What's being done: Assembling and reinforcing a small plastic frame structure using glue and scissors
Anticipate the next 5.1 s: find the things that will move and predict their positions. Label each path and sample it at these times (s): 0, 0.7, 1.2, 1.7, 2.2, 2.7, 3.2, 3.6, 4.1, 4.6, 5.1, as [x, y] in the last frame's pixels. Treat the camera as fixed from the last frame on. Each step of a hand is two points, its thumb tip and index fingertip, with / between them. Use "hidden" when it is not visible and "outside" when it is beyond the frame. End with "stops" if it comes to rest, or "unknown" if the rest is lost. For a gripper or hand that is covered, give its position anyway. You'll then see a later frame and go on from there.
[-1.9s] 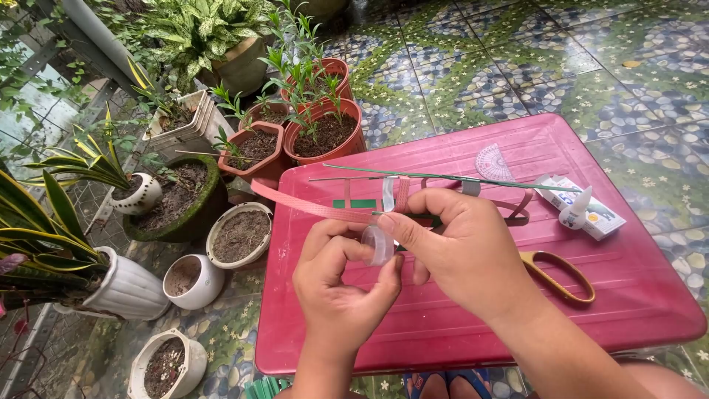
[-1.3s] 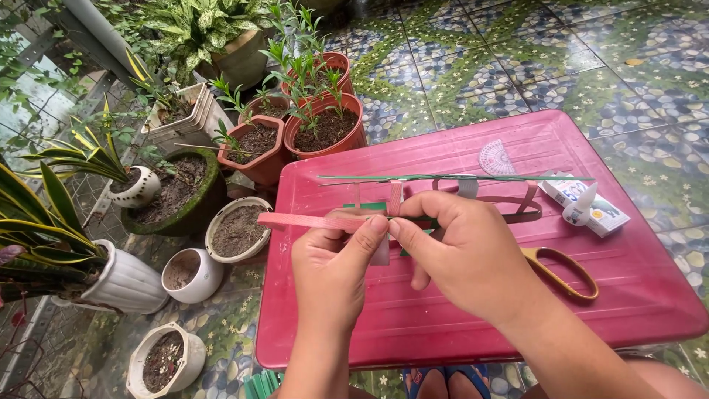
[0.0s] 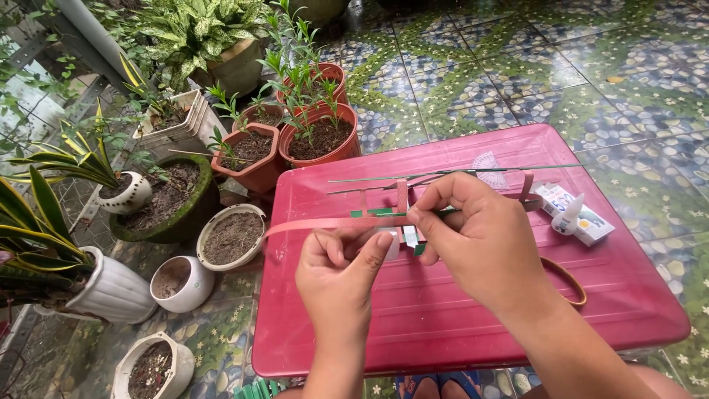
green, pink and white plastic strip frame: [421, 206] [434, 218] [435, 212] [422, 215] [424, 217] [421, 222] [415, 225] [413, 222] [411, 218] [413, 224] [418, 221]
yellow-handled scissors: [552, 277] [552, 277] [552, 277] [499, 285] [597, 326] [485, 268] [471, 257] [462, 251] [462, 247] [527, 265] [554, 313]
small clear tape roll: [388, 244] [390, 247] [380, 238] [373, 238] [373, 239] [372, 241] [369, 246] [367, 247] [366, 243] [366, 247] [370, 251]
left hand: [383, 240]/[340, 261] [411, 251]/[398, 224] [395, 248]/[383, 212] [387, 246]/[375, 209] [384, 248]/[375, 209] [384, 251]/[377, 208] [376, 257]/[374, 212] [373, 255]/[371, 211] [372, 253]/[368, 209] [372, 258]/[368, 211] [375, 265]/[369, 209]
right hand: [413, 212]/[422, 217] [486, 208]/[475, 207] [542, 267]/[543, 283] [525, 297]/[553, 311] [629, 378]/[629, 348] [518, 289]/[540, 286] [506, 275]/[525, 271] [489, 272]/[520, 264] [486, 264]/[515, 263] [542, 296]/[573, 287] [573, 328]/[605, 333]

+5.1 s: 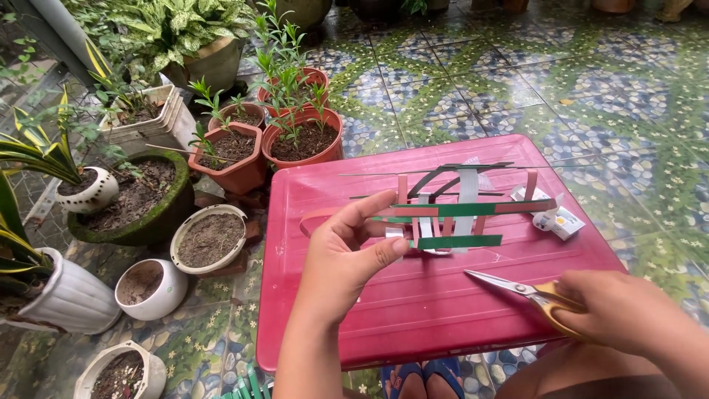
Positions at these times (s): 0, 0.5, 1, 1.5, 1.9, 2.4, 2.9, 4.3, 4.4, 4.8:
green, pink and white plastic strip frame: [443, 206] [439, 204] [418, 204] [425, 159] [436, 134] [395, 183] [381, 187] [395, 200] [398, 201] [404, 203]
yellow-handled scissors: [541, 296] [544, 271] stops
small clear tape roll: [394, 235] [395, 234] [388, 236] [360, 254] [342, 266] hidden hidden hidden hidden hidden
left hand: [405, 245]/[393, 196] [408, 246]/[391, 195] [401, 246]/[390, 196] [328, 270]/[355, 261] [340, 229]/[337, 237] [365, 192]/[365, 196] [360, 193]/[363, 191] [386, 211]/[385, 223] [381, 214]/[382, 219] [379, 215]/[378, 222]
right hand: [556, 309]/[581, 312] [526, 276]/[522, 275] [412, 212]/[418, 201] [457, 152]/[464, 139] [464, 147]/[474, 128] [404, 194]/[404, 182] [392, 201]/[390, 190] [409, 227]/[403, 209] [410, 227]/[401, 209] [412, 226]/[407, 214]

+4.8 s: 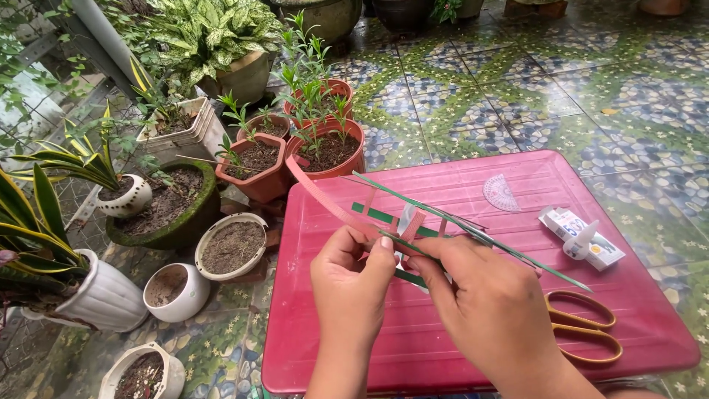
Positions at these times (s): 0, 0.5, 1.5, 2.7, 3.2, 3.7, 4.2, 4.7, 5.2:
left hand: [386, 243]/[385, 251] [383, 241]/[394, 239] [379, 241]/[382, 247] [377, 242]/[381, 218] [393, 240]/[393, 244] [397, 240]/[396, 249] [394, 240]/[394, 242] [391, 241]/[389, 245] [379, 231]/[382, 251]
right hand: [419, 259]/[414, 246] [415, 263]/[413, 252] [416, 261]/[416, 250] [413, 265]/[416, 252] [429, 254]/[431, 241] [428, 255]/[430, 242] [429, 257]/[431, 242] [428, 256]/[430, 244] [423, 259]/[422, 241]

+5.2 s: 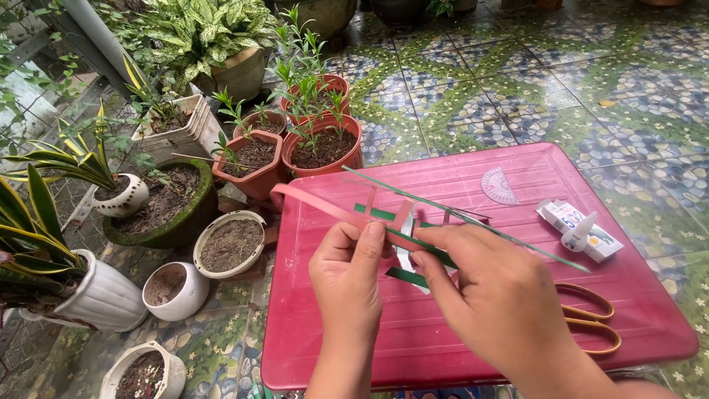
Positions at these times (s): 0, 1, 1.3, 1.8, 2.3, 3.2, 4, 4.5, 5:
green, pink and white plastic strip frame: [410, 233] [436, 219] [429, 191] [410, 206] [383, 219] [392, 217] [411, 221] stops
yellow-handled scissors: [573, 317] [573, 317] [573, 317] [573, 317] [573, 317] [524, 315] [552, 320] stops
left hand: [375, 226]/[379, 246] [355, 219]/[369, 208] [290, 220]/[292, 203] [334, 225]/[328, 222] [330, 244]/[320, 229] [343, 251]/[346, 238] [272, 270]/[274, 254] [315, 259]/[326, 250] [351, 282]/[367, 272]
right hand: [418, 253]/[418, 235] [519, 207]/[523, 214] [533, 173]/[528, 204] [462, 137]/[465, 149] [485, 205]/[486, 202] [503, 319]/[491, 311] [477, 277]/[472, 272] [484, 264]/[476, 261] [477, 265]/[467, 247]

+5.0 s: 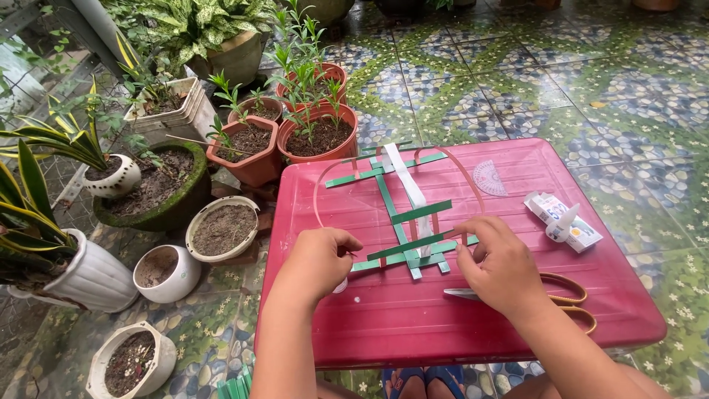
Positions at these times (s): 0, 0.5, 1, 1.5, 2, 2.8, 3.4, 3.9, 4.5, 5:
left hand: [343, 261]/[358, 253] [366, 268]/[370, 262] [378, 273]/[382, 258] [381, 275]/[382, 260] [380, 265]/[384, 253] [389, 261]/[384, 258] [402, 271]/[395, 259] [375, 267]/[383, 260] [379, 270]/[383, 267] [380, 267]/[385, 260]
right hand: [462, 249]/[454, 231] [440, 252]/[451, 225] [430, 243]/[445, 232] [426, 246]/[443, 235] [424, 248]/[441, 235] [437, 239]/[445, 223] [410, 251]/[411, 258] [415, 254]/[412, 260] [417, 256]/[409, 249] [410, 255]/[401, 245]

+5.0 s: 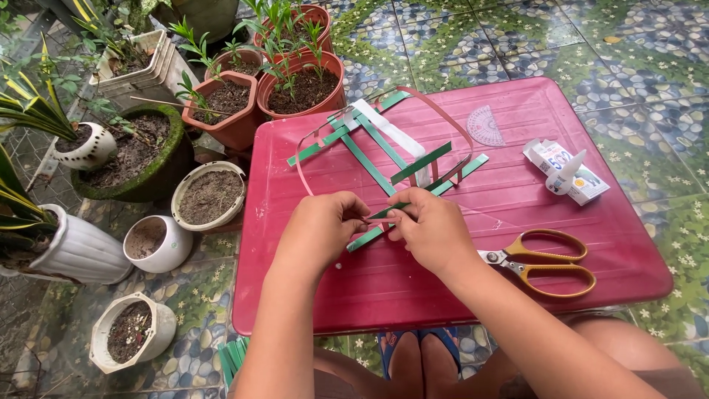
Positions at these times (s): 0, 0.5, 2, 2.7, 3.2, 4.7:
left hand: [360, 232]/[366, 225] [355, 231]/[360, 217] [357, 218]/[365, 215] [350, 222]/[353, 221] [352, 224]/[357, 222] [357, 217]/[364, 213]
right hand: [394, 217]/[385, 207] [397, 233]/[379, 196] [388, 212]/[383, 198] [388, 213]/[384, 202] [387, 214]/[383, 201] [422, 202]/[410, 197]

